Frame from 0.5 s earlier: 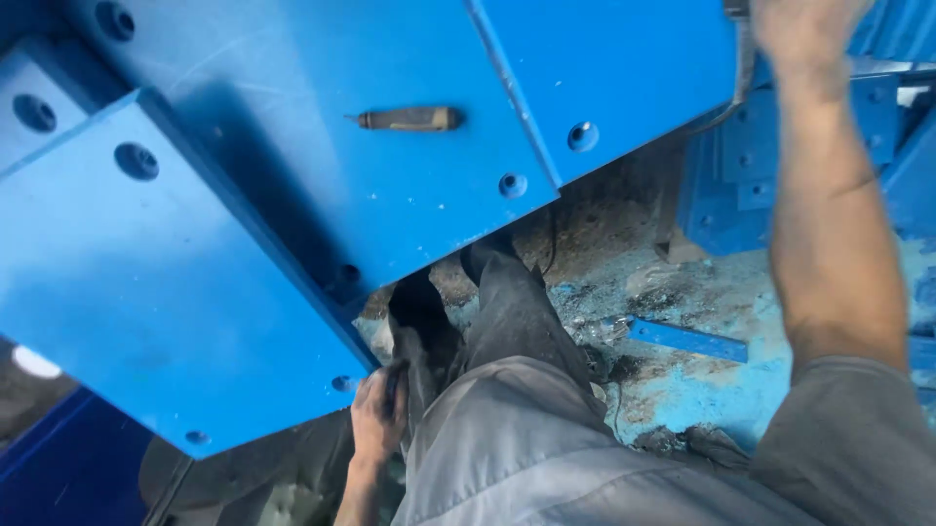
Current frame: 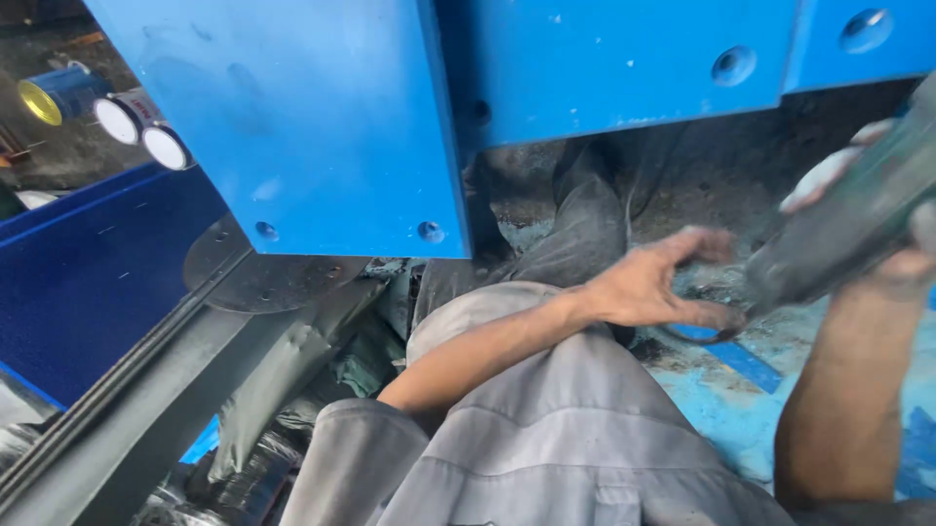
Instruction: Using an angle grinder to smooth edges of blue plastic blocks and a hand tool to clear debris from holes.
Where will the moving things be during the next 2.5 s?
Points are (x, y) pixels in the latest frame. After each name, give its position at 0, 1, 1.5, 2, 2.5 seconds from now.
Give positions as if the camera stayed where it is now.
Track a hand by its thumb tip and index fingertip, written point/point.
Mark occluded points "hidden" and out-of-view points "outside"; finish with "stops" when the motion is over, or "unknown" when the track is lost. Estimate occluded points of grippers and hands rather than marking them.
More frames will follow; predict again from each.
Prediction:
angle grinder with green disc: (856, 205) (776, 224) (689, 232) (652, 220) (627, 168)
left hand: (723, 323)/(726, 246) (697, 311)/(669, 299) outside outside outside
right hand: (884, 248)/(829, 190) (721, 232)/(794, 230) (678, 272)/(686, 223) (648, 263)/(630, 225) (631, 193)/(602, 161)

